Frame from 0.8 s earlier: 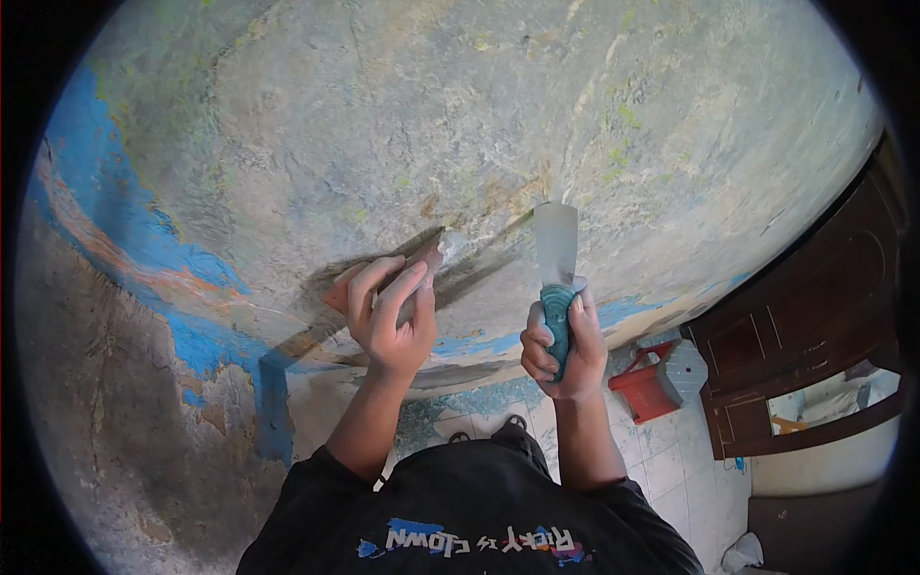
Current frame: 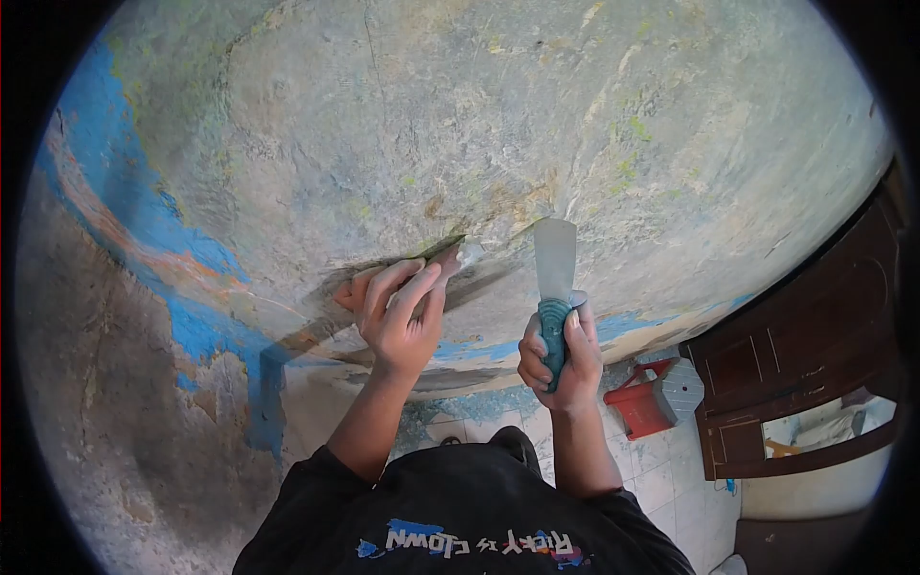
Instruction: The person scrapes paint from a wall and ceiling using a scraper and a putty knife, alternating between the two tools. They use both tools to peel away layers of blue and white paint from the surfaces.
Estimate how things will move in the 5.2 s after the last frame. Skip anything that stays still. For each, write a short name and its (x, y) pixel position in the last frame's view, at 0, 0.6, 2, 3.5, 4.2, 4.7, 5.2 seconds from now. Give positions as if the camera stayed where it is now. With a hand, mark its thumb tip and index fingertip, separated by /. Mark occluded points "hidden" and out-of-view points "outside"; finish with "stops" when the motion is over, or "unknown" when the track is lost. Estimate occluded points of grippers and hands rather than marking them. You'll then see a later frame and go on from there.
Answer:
rusty scraper with orange handle: (414, 272) (503, 252) (523, 258) (534, 263) (434, 299) (315, 258) (368, 170)
putty knife with teal handle: (555, 302) (678, 295) (661, 295) (655, 315) (624, 323) (567, 301) (556, 297)
left hand: (435, 279)/(440, 273) (512, 260)/(536, 246) (530, 240)/(524, 231) (539, 245)/(540, 239) (448, 290)/(438, 281) (343, 250)/(337, 238) (387, 172)/(416, 170)
right hand: (577, 315)/(558, 298) (691, 301)/(678, 293) (672, 297)/(662, 299) (664, 317)/(657, 317) (645, 322)/(626, 319) (589, 305)/(573, 298) (577, 305)/(562, 298)

